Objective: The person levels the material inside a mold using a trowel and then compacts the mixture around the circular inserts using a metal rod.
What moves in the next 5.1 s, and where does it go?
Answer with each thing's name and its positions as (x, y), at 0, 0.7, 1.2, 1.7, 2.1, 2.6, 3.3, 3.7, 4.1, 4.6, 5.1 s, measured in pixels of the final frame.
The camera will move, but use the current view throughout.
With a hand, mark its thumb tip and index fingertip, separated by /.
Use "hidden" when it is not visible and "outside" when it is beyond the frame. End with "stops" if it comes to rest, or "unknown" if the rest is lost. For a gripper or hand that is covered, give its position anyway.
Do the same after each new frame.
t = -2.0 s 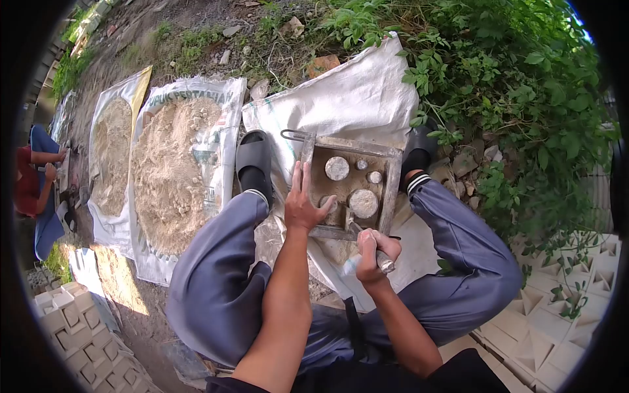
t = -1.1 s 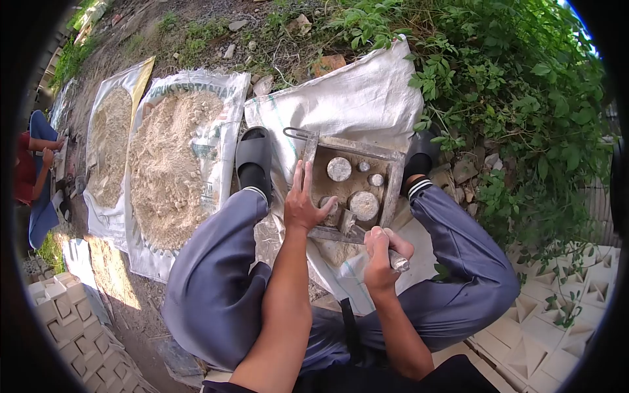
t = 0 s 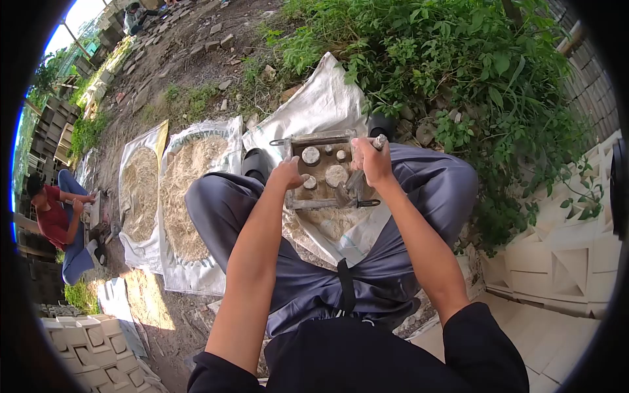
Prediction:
metal T-shaped tamping rod: (360, 172) (355, 158) (354, 157) (324, 165) (325, 163) (316, 153) (319, 155) (313, 135) (301, 132) stops
left hand: (308, 178)/(294, 157) (310, 205)/(315, 186) (310, 204)/(312, 195) (307, 168)/(283, 150) (299, 165)/(283, 150) (298, 165)/(283, 150) (297, 167)/(283, 152) (297, 165)/(284, 150) (289, 164)/(281, 153) (285, 163)/(287, 169) (285, 164)/(286, 170)
right hand: (354, 137)/(362, 154) (342, 138)/(347, 153) (343, 141)/(344, 157) (312, 147)/(314, 166) (316, 151)/(320, 168) (311, 140)/(316, 156) (317, 143)/(318, 160) (326, 117)/(322, 124) (316, 119)/(307, 130) (308, 114)/(303, 128) (322, 110)/(308, 124)

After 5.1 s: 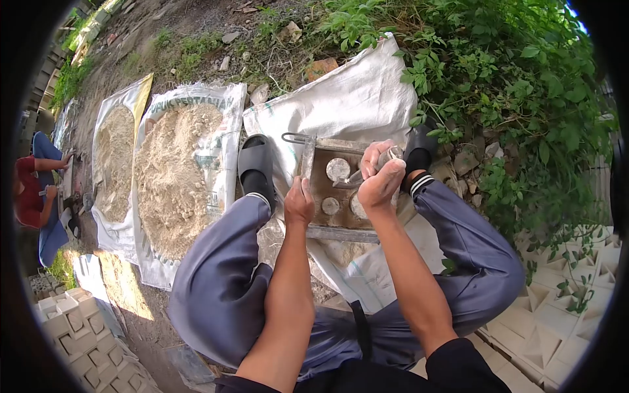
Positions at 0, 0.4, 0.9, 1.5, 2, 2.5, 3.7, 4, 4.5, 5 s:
metal T-shaped tamping rod: (364, 173) (373, 172) (380, 199) (375, 196) (374, 201) (379, 196) (373, 211) (372, 229) (360, 237) (318, 235)
right hand: (404, 156)/(367, 160) (395, 134)/(378, 165) (406, 183)/(387, 210) (395, 170)/(380, 198) (381, 181)/(374, 205) (405, 175)/(385, 200) (389, 201)/(384, 224) (387, 226)/(385, 246) (410, 242)/(395, 257) (328, 229)/(337, 249)

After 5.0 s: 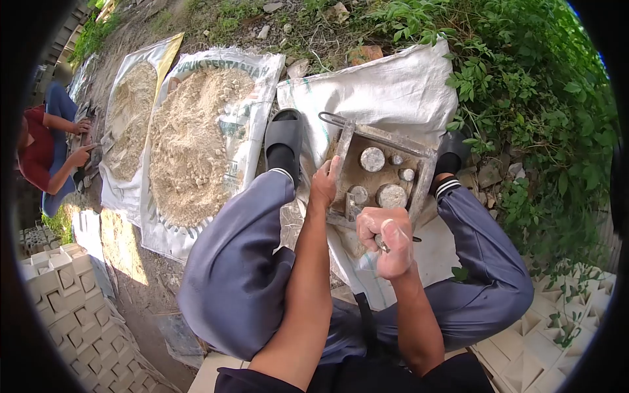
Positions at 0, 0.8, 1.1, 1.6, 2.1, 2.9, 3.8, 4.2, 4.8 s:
metal T-shaped tamping rod: (368, 226) (390, 206) (393, 201) (389, 185) (389, 184) (385, 191) (381, 167) (399, 133) (399, 160)
right hand: (387, 222)/(380, 243) (432, 186)/(388, 217) (439, 175)/(387, 197) (428, 155)/(387, 190) (429, 168)/(383, 188) (381, 160)/(373, 192) (375, 134)/(376, 164) (395, 95)/(395, 126) (403, 130)/(395, 160)

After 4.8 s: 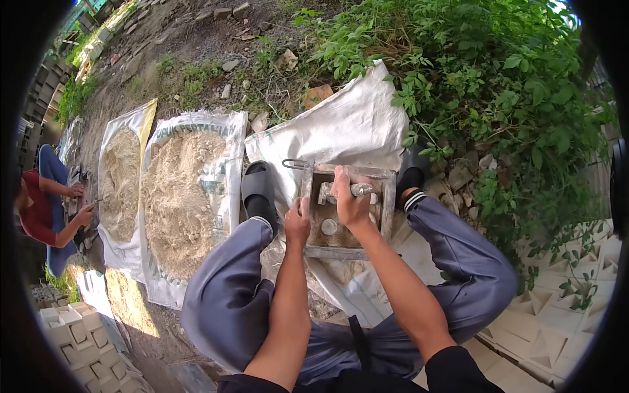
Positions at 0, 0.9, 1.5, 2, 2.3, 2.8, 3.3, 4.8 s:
metal T-shaped tamping rod: (343, 192) (339, 234) (327, 235) (326, 241) (330, 214) (322, 199) (323, 174) (342, 157)
right hand: (340, 166)/(340, 192) (326, 211)/(331, 237) (314, 216)/(322, 242) (313, 222)/(322, 247) (320, 189)/(324, 216) (302, 186)/(312, 207) (305, 153)/(313, 173) (395, 127)/(364, 157)

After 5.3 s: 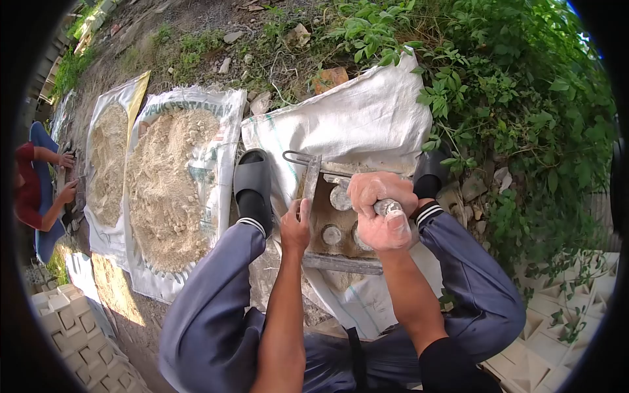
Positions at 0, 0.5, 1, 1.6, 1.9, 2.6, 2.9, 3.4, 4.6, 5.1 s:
metal T-shaped tamping rod: (362, 195) (394, 183) (422, 190) (440, 200) (433, 200) (438, 206) (442, 205) (444, 204) (425, 203) (430, 204)
right hand: (388, 210)/(367, 209) (438, 177)/(409, 192) (463, 178)/(436, 195) (477, 185)/(450, 203) (468, 188)/(443, 204) (475, 179)/(451, 203) (485, 182)/(458, 203) (479, 187)/(452, 206) (455, 183)/(437, 203) (467, 181)/(442, 202)

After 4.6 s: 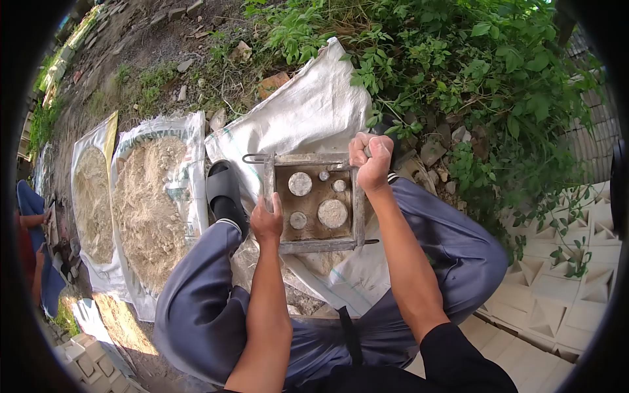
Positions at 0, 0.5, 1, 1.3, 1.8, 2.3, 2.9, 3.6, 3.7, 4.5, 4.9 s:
metal T-shaped tamping rod: (352, 162) (357, 161) (355, 168) (346, 178) (349, 169) (331, 184) (333, 182) (359, 186) (364, 199) (355, 200) (345, 196)
right hand: (371, 136)/(368, 161) (382, 132)/(372, 159) (385, 139)/(374, 164) (362, 171)/(359, 188) (353, 138)/(357, 170) (329, 163)/(334, 185) (329, 154)/(330, 180) (363, 172)/(370, 175) (369, 182)/(376, 185) (356, 196)/(364, 196) (347, 187)/(355, 187)

